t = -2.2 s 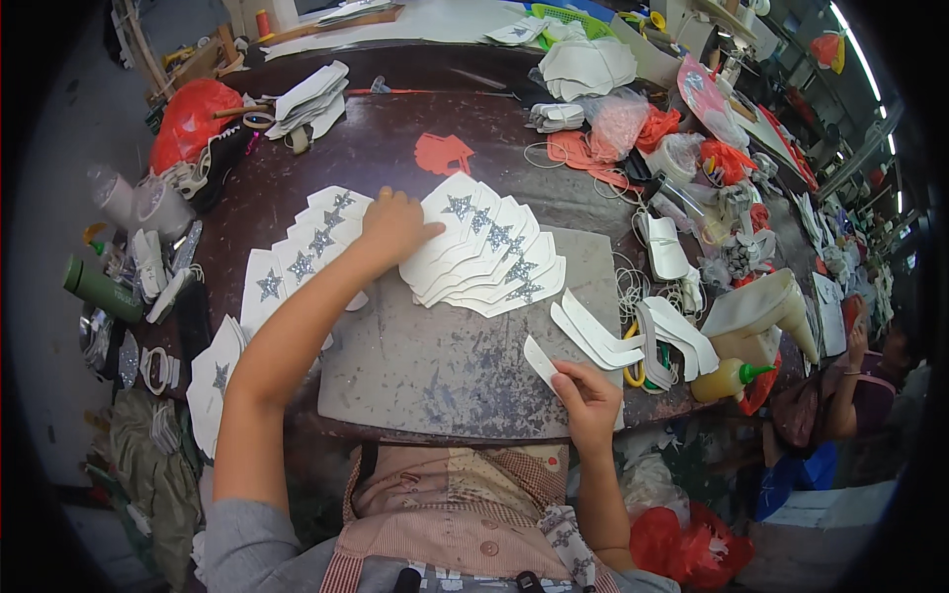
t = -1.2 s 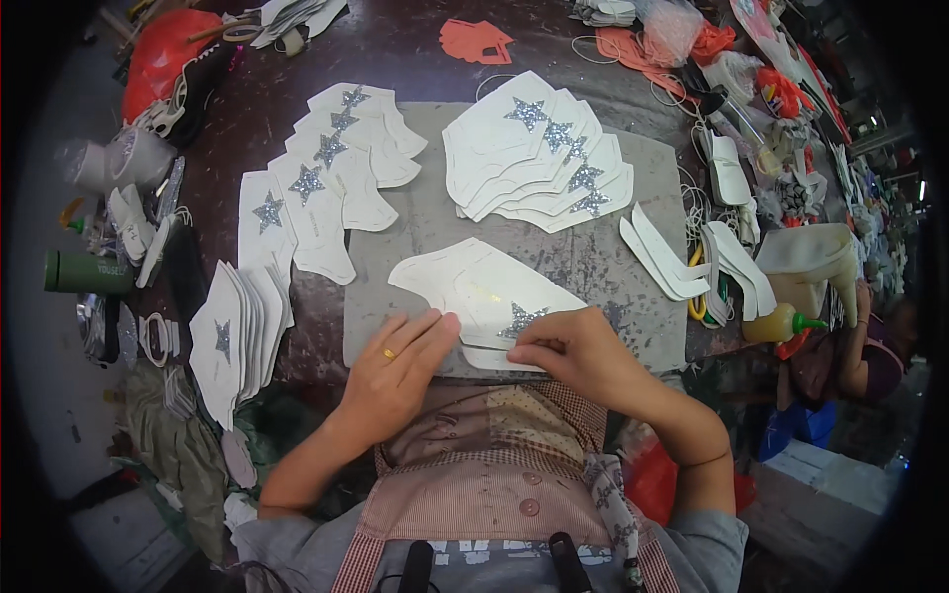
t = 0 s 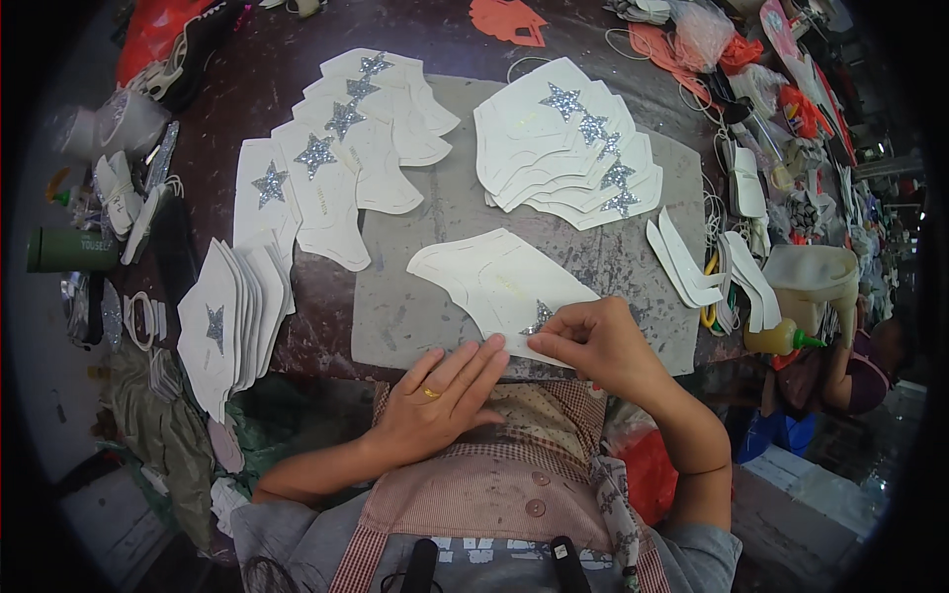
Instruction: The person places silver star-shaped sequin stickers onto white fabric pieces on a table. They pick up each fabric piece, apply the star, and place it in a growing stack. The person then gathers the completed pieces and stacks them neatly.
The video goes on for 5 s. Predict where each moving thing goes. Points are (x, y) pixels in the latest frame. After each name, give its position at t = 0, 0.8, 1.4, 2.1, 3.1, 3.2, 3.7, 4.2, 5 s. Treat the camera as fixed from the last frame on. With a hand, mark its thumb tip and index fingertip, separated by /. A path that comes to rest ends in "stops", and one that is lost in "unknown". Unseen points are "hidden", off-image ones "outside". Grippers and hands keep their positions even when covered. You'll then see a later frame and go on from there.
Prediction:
white shoe panel with silver star: (501, 288) (505, 296) (508, 297) (530, 306) (206, 326) stops
white shoe panel with silver star: (571, 145) (571, 145) (571, 145) (571, 145) (546, 117) (538, 114) (541, 259) (486, 303) (481, 297)
curved white trim strip: (528, 348) (552, 357) (568, 355) hidden hidden hidden hidden hidden hidden
curved white trim strip: hidden hidden hidden hidden (651, 291) (619, 272) (673, 281) (501, 366) (503, 357)
left hand: (496, 412)/(498, 355) (494, 408)/(514, 356) (550, 407)/(576, 371) (545, 307)/(552, 291) (555, 152)/(529, 126) (544, 153)/(516, 119) (478, 325)/(506, 302) (431, 370)/(454, 338) (458, 414)/(469, 396)
right hand: (535, 346)/(544, 343) (585, 363)/(588, 352) (613, 337)/(620, 308) (648, 290)/(651, 283) (637, 289)/(639, 283) (627, 288)/(630, 283) (668, 289)/(665, 280) (515, 363)/(521, 353) (517, 354)/(523, 348)

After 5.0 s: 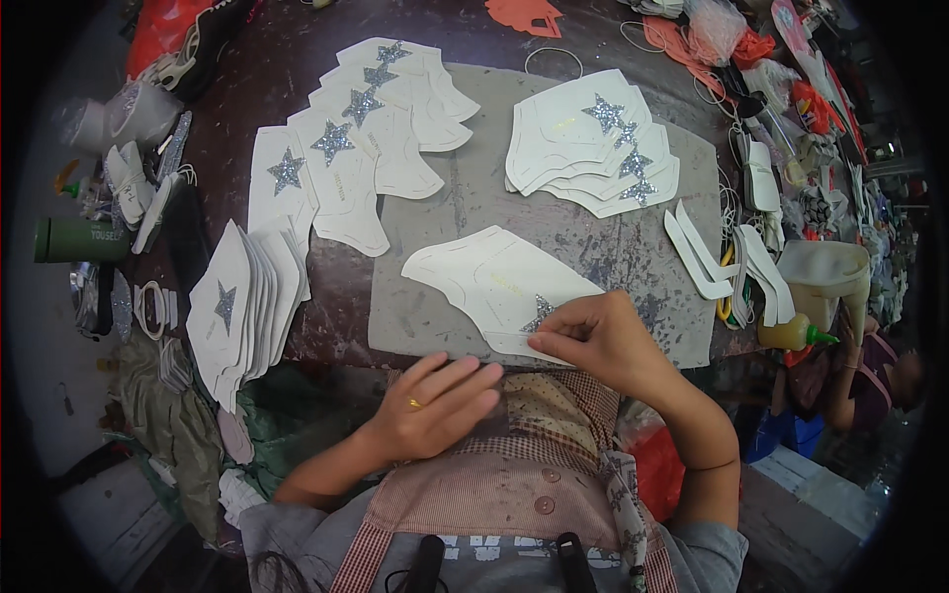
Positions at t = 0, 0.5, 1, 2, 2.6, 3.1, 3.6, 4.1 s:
white shoe panel with silver star: (501, 285) (501, 283) (508, 292) (508, 295) (531, 352) (218, 312) stops
white shoe panel with silver star: (571, 126) (571, 126) (571, 126) (571, 126) (571, 126) (571, 126) (571, 102) (563, 332)
curved white trim strip: (522, 345) (529, 348) (559, 353) (596, 338) hidden hidden hidden hidden
curved white trim strip: hidden hidden hidden (696, 268) (678, 239) (689, 256) (645, 268) (684, 299)
left hand: (475, 403)/(488, 383) (505, 407)/(503, 356) (503, 396)/(522, 351) (577, 393)/(594, 348) (462, 372)/(499, 346) (402, 216)/(409, 152) (563, 110)/(538, 63) (539, 303)/(571, 285)
right hand: (536, 343)/(542, 337) (540, 344)/(546, 336) (593, 355)/(599, 344) (616, 324)/(626, 306) (686, 254)/(696, 235) (719, 268)/(726, 258) (646, 284)/(644, 277) (694, 289)/(685, 278)

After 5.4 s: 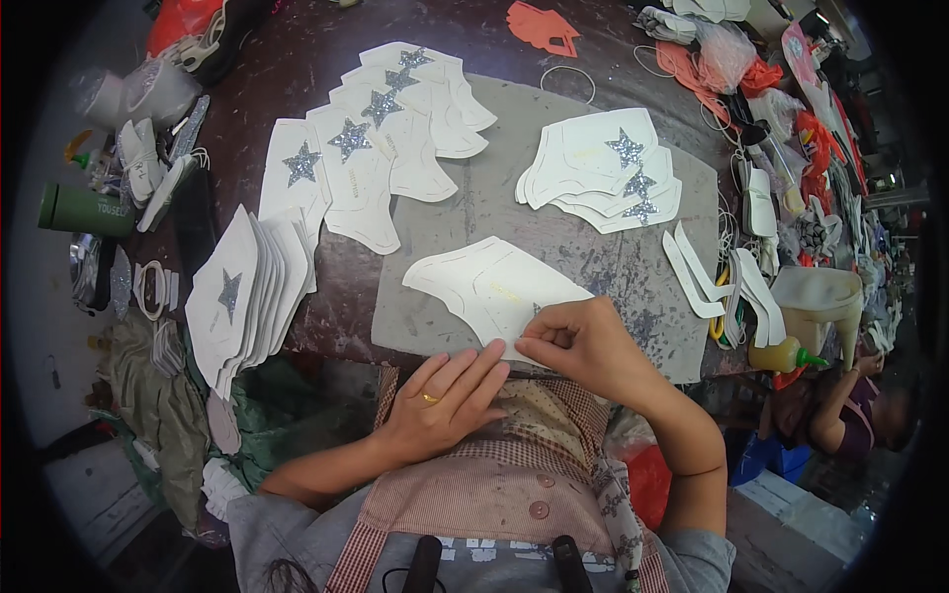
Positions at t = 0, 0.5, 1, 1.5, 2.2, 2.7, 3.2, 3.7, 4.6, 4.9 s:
white shoe panel with silver star: (497, 294) (511, 299) (506, 300) (510, 302) (558, 316) (280, 312) (220, 298) stops
white shoe panel with silver star: (587, 154) (587, 154) (587, 154) (587, 154) (587, 154) (587, 154) (587, 154) (640, 122) (523, 307) (521, 307)
curved white trim strip: (516, 353) (547, 360) (546, 359) (583, 354) (599, 355) hidden hidden hidden hidden hidden
curved white trim strip: (685, 282) (685, 282) (685, 282) (685, 282) (685, 282) (685, 282) (679, 259) (686, 280) (534, 369) (535, 366)
left hand: (498, 405)/(499, 363) (492, 398)/(497, 357) (485, 391)/(507, 352) (533, 405)/(563, 372) (566, 310)/(597, 261) (222, 312)/(218, 310) (579, 235)/(587, 183) (604, 142)/(602, 113) (470, 383)/(482, 349) (477, 408)/(493, 389)
right hand: (525, 347)/(531, 343) (580, 374)/(585, 359) (577, 362)/(583, 355) (613, 348)/(622, 326) (632, 329)/(643, 321) (679, 281)/(690, 262) (671, 279)/(682, 266) (667, 288)/(677, 285) (539, 363)/(543, 358) (541, 359)/(548, 357)

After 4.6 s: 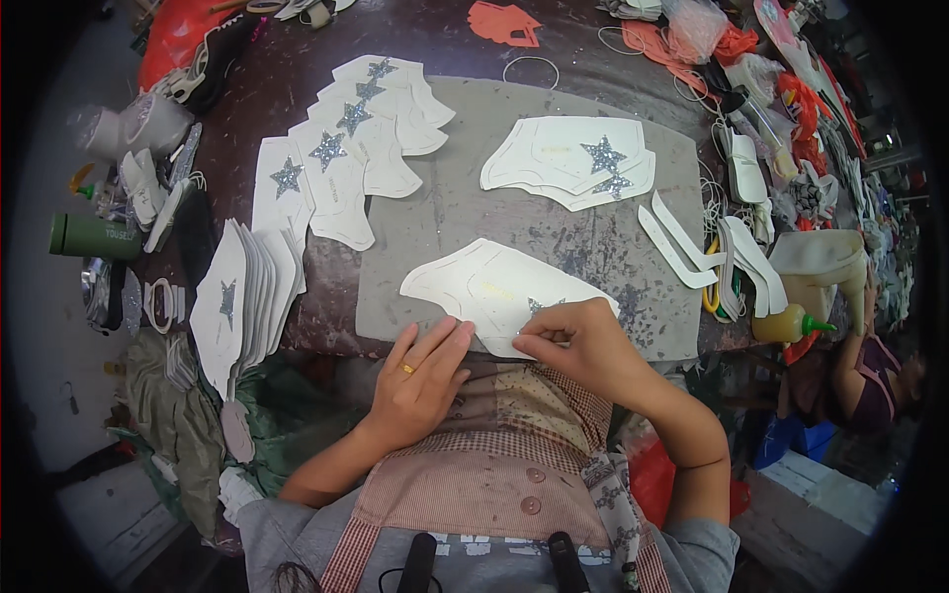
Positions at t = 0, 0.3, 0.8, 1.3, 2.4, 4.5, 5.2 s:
white shoe panel with silver star: (501, 292) (500, 292) (499, 292) (510, 299) (514, 302) (216, 303) (216, 303)
white shoe panel with silver star: (566, 156) (566, 156) (566, 156) (566, 156) (566, 156) (573, 153) (505, 296)
curved white trim strip: (509, 348) (508, 345) (509, 346) (558, 349) (607, 333) hidden hidden
curved white trim strip: (670, 255) (670, 255) (670, 255) (670, 255) (670, 255) (652, 273) (629, 307)
left hand: (458, 371)/(463, 335) (466, 396)/(477, 374) (500, 403)/(497, 363) (493, 397)/(504, 363) (564, 407)/(582, 354) (560, 198)/(556, 152) (463, 361)/(472, 330)
right hand: (521, 345)/(526, 341) (523, 342)/(531, 340) (521, 340)/(529, 340) (585, 361)/(594, 347) (615, 317)/(623, 294) (654, 275)/(651, 267) (633, 310)/(630, 305)

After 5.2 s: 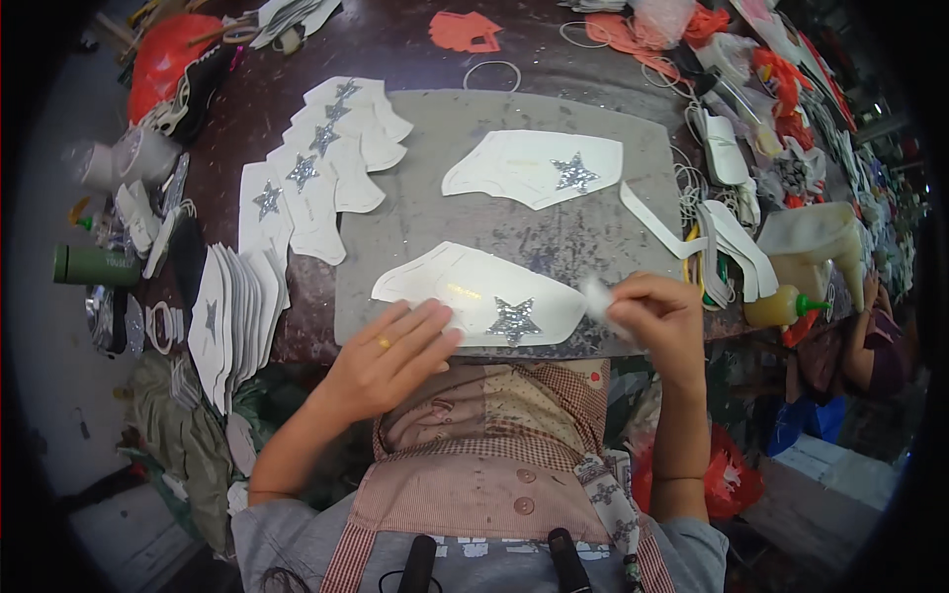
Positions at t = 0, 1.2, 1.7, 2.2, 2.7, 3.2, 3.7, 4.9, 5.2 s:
white shoe panel with silver star: (477, 298) (469, 292) (478, 298) (478, 299) (478, 302) (479, 306) (512, 327) (207, 325) (207, 325)
white shoe panel with silver star: (537, 168) (537, 168) (537, 168) (537, 168) (537, 168) (537, 168) (537, 168) (518, 267) (495, 285)
curved white trim strip: (599, 301) (479, 346) (513, 349) (525, 348) (562, 336) (571, 332) (527, 346) hidden hidden
curved white trim strip: (657, 227) (657, 227) (657, 227) (657, 227) (657, 227) (657, 227) (643, 210) (660, 278) (514, 337)
left hand: (439, 364)/(444, 333) (455, 404)/(442, 383) (466, 385)/(470, 358) (462, 379)/(489, 346) (525, 396)/(543, 358) (535, 382)/(556, 349) (433, 329)/(452, 301) (482, 313)/(498, 294) (467, 373)/(464, 326)
right hand: (605, 304)/(603, 299) (492, 342)/(500, 335) (536, 360)/(543, 334) (560, 348)/(561, 340) (581, 330)/(583, 307) (588, 307)/(594, 295) (647, 233)/(649, 219) (660, 263)/(652, 260) (539, 337)/(541, 330)

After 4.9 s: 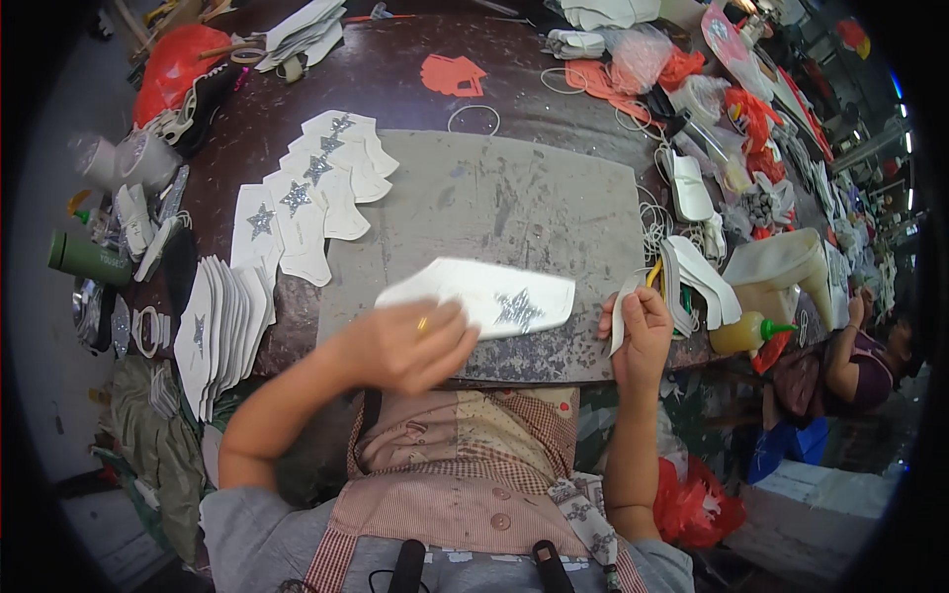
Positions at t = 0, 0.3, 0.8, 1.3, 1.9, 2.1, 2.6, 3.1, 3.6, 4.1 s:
white shoe panel with silver star: (486, 298) (465, 314) (455, 317) (458, 317) (465, 319) (468, 323) (466, 324) (470, 326) (467, 328) (485, 325)
curved white trim strip: (621, 308) (481, 361) (472, 363) (477, 364) (488, 365) (500, 365) (503, 366) (546, 359) (549, 356) (528, 357)
left hand: (451, 339)/(467, 321) (437, 396)/(434, 349) (442, 416)/(438, 379) (469, 428)/(458, 378) (468, 422)/(459, 375) (466, 426)/(464, 376) (463, 413)/(474, 366) (516, 424)/(529, 377) (523, 417)/(539, 367) (511, 328)/(522, 271)
right hand: (621, 294)/(614, 291) (503, 361)/(506, 356) (485, 360)/(493, 362) (488, 359)/(498, 362) (498, 371)/(506, 358) (530, 373)/(535, 358) (530, 366)/(533, 360) (567, 349)/(572, 323) (563, 335)/(572, 315) (587, 297)/(587, 294)

